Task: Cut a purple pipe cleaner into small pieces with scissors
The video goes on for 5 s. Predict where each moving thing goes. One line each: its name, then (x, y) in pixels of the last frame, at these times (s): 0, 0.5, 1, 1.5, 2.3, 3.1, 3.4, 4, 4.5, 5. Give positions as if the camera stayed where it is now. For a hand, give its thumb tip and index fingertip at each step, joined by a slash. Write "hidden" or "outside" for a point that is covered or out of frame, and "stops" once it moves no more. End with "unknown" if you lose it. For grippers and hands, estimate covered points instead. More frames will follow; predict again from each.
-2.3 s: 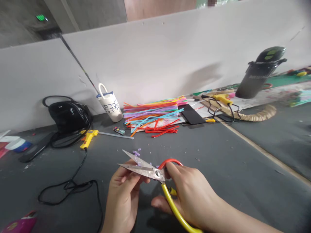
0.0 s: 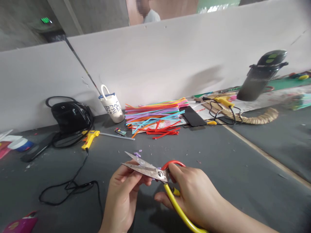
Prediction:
scissors with red and yellow handles: (161, 174) (161, 174) (174, 151) (173, 158) (172, 160) (173, 165) (165, 166) (160, 175) stops
small purple pipe cleaner piece: hidden hidden (156, 174) (162, 177) (160, 176) (163, 179) (148, 169) hidden hidden hidden
left hand: (144, 170)/(143, 169) (144, 170)/(144, 171) (156, 177)/(156, 180) (162, 178)/(165, 183) (161, 177)/(161, 181) (167, 182)/(166, 185) (150, 171)/(148, 171) (144, 172)/(141, 170) stops
right hand: (156, 197)/(168, 181) (159, 188)/(170, 182) (164, 173)/(168, 178) (165, 176)/(166, 178) (164, 178)/(164, 179) (167, 180)/(166, 182) (157, 193)/(166, 177) (153, 204)/(166, 181) stops

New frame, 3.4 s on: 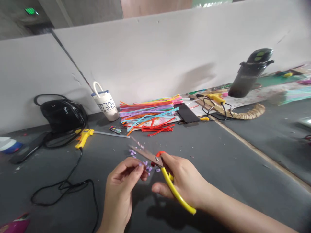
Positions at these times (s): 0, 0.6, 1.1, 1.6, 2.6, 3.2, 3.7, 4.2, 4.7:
scissors with red and yellow handles: (158, 161) (154, 170) (154, 171) (154, 171) (155, 169) (168, 155) (164, 160) (164, 157) (154, 168)
small purple pipe cleaner piece: (141, 165) hidden hidden hidden hidden (153, 173) (156, 175) (152, 172) hidden
left hand: (144, 167)/(142, 167) (137, 168)/(134, 166) (136, 167)/(134, 165) (136, 167)/(134, 165) (136, 166)/(134, 164) (154, 174)/(154, 179) (157, 178)/(157, 183) (153, 173)/(151, 175) (136, 165)/(135, 166)
right hand: (150, 188)/(159, 172) (146, 198)/(160, 176) (146, 197)/(160, 177) (147, 196)/(162, 180) (149, 188)/(162, 174) (158, 174)/(156, 174) (162, 177)/(161, 177) (156, 174)/(161, 173) (147, 190)/(158, 171)

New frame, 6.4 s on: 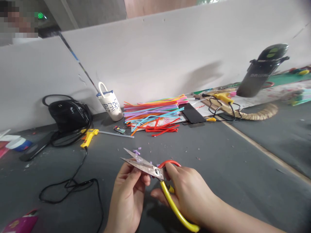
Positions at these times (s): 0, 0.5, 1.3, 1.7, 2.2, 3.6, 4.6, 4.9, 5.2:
scissors with red and yellow handles: (158, 172) (158, 173) (163, 165) (172, 154) (170, 159) (157, 170) (157, 171) (164, 161) (167, 156)
small purple pipe cleaner piece: hidden hidden (139, 165) (156, 171) (163, 178) hidden hidden (142, 163) (148, 166)
left hand: (142, 166)/(140, 170) (141, 166)/(140, 169) (141, 166)/(141, 169) (157, 173)/(156, 176) (167, 182)/(165, 184) (142, 167)/(141, 171) (141, 165)/(140, 169) (145, 166)/(142, 167) (150, 168)/(148, 169)
right hand: (152, 193)/(167, 183) (154, 188)/(168, 182) (159, 176)/(170, 180) (162, 174)/(164, 177) (166, 178)/(167, 179) (151, 193)/(164, 177) (153, 188)/(167, 181) (158, 174)/(170, 182) (161, 173)/(167, 178)

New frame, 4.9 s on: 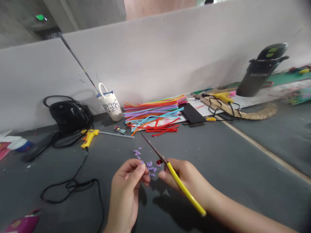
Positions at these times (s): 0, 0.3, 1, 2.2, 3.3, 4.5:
scissors with red and yellow handles: (164, 161) (167, 155) (172, 149) (170, 145) (165, 149) (173, 141)
small purple pipe cleaner piece: (142, 163) (148, 166) hidden hidden hidden hidden
left hand: (145, 165)/(142, 167) (150, 167)/(148, 169) (141, 162)/(143, 166) (139, 167)/(143, 170) (160, 168)/(163, 172) (152, 163)/(151, 165)
right hand: (158, 174)/(170, 181) (161, 172)/(167, 177) (164, 166)/(168, 171) (166, 154)/(172, 158) (165, 163)/(163, 161) (163, 154)/(168, 149)

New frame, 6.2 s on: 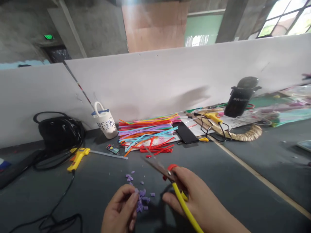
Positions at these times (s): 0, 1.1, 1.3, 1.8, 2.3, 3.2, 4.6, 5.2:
scissors with red and yellow handles: (170, 175) (157, 187) (159, 203) (158, 191) (163, 193) stops
small purple pipe cleaner piece: (137, 191) (143, 196) hidden hidden hidden hidden hidden hidden
left hand: (140, 193)/(138, 195) (146, 200)/(143, 199) (142, 199)/(140, 201) (140, 187)/(137, 188) (147, 186)/(146, 189) (151, 188)/(147, 189) (151, 186)/(147, 190) (152, 185)/(149, 187)
right hand: (163, 193)/(168, 186) (155, 216)/(161, 195) outside/(162, 205) (152, 220)/(161, 197) (155, 225)/(165, 204) (153, 227)/(166, 206) (156, 224)/(169, 204) (155, 226)/(167, 206)

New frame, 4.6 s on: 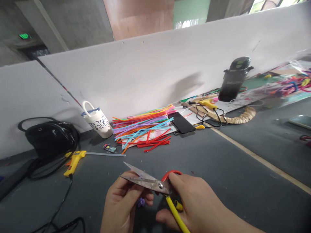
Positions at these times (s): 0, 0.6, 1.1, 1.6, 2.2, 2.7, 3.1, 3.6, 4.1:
scissors with red and yellow handles: (161, 186) (161, 187) (166, 182) (161, 185) stops
left hand: (147, 181)/(144, 186) (148, 181)/(146, 183) (144, 179)/(144, 180) (147, 179)/(143, 183) (146, 180)/(147, 181) (146, 177)/(143, 178) (146, 178)/(144, 182) (146, 179)/(144, 181) (147, 178)/(148, 181)
right hand: (157, 217)/(170, 195) (157, 219)/(168, 197) (159, 204)/(172, 195) (158, 215)/(168, 194) (158, 213)/(168, 196) (159, 210)/(169, 192) stops

